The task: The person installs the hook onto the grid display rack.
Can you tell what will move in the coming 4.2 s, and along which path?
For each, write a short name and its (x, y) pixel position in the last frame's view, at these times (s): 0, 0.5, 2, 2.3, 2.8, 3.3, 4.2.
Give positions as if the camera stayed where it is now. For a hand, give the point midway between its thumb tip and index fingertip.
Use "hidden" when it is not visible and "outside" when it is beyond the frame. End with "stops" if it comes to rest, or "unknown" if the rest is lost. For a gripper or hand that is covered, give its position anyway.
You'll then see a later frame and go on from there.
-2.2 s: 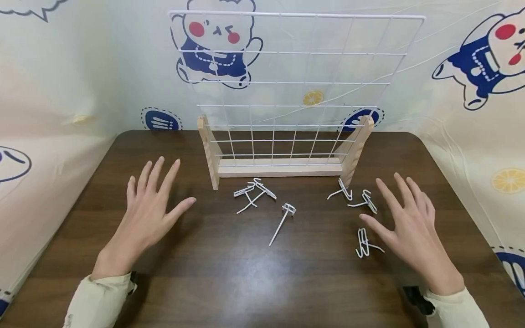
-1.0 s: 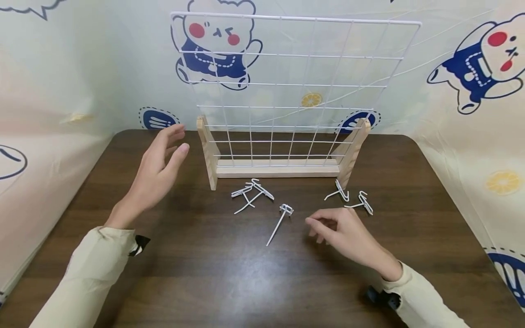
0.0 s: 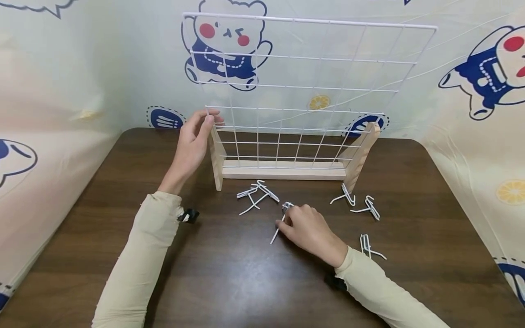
white wire hook: (285, 212) (280, 203) (290, 205) (293, 200) (305, 187) (317, 173) (358, 139)
right hand: (275, 228) (281, 217) (284, 200) (289, 196) (302, 179) (318, 168) (371, 135)

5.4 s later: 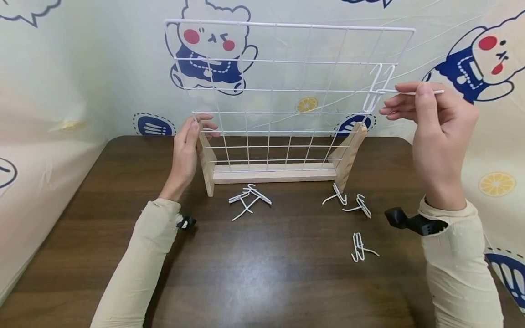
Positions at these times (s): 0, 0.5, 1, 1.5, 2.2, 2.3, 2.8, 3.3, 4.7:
white wire hook: (381, 90) (388, 74) (381, 85) stops
white wire hook: (359, 248) (359, 248) (359, 248) (359, 248) (359, 248) (359, 248) (359, 248) (359, 248) (359, 234)
right hand: (401, 86) (407, 69) (389, 89) (380, 122) (366, 174) (366, 182) (368, 210) (361, 241) (356, 235)

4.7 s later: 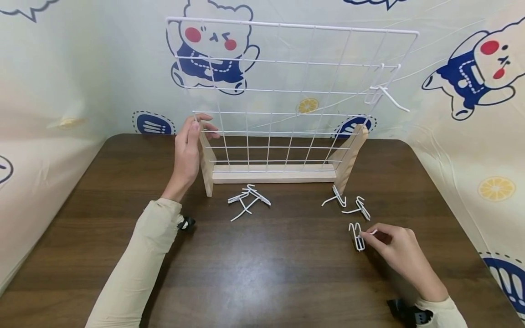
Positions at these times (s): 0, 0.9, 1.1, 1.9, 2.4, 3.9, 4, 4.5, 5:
white wire hook: (358, 236) (360, 233) (360, 233) (347, 196) (346, 172) (334, 93) (332, 86) (325, 68) (323, 78)
right hand: (355, 237) (356, 229) (355, 229) (342, 197) (343, 174) (334, 86) (332, 79) (324, 56) (319, 75)

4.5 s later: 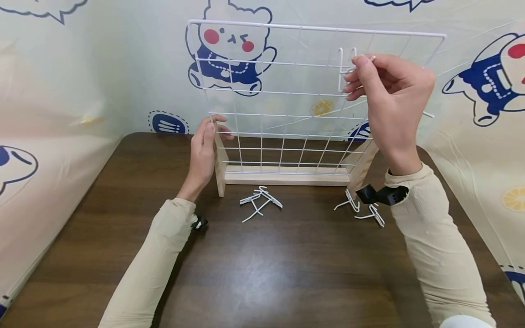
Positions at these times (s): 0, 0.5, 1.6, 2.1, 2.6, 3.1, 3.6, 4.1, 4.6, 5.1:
white wire hook: (347, 70) (343, 80) (338, 86) stops
white wire hook: (374, 215) (374, 215) (374, 215) (374, 215) (374, 215) (374, 215) (382, 215) (386, 221) (392, 227) (388, 219)
right hand: (348, 59) (341, 77) (360, 171) (358, 204) (360, 207) (356, 213) (357, 219) (369, 230) (374, 226) (382, 212)

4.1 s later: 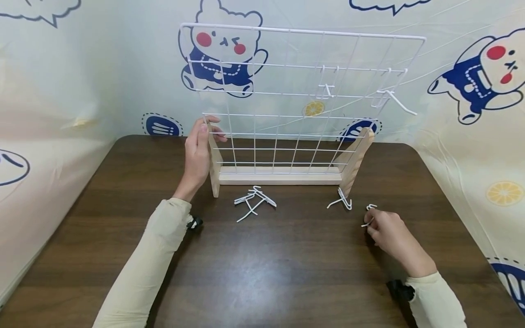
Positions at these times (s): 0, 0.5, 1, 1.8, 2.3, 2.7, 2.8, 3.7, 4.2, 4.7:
white wire hook: (369, 213) (374, 218) (371, 211) (369, 212) (372, 208) (368, 205) (365, 205) (343, 199) (326, 184) (304, 160)
right hand: (360, 226) (365, 222) (373, 208) (365, 210) (366, 208) (362, 205) (359, 204) (338, 203) (322, 189) (300, 167)

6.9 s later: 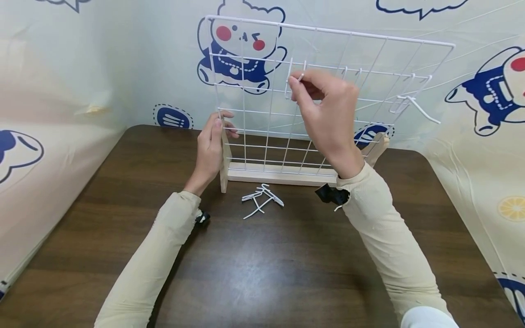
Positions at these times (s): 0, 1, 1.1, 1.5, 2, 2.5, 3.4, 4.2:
right hand: (283, 77) (314, 147) (318, 151) (329, 163) (328, 179) (329, 191) (338, 208) (322, 205)

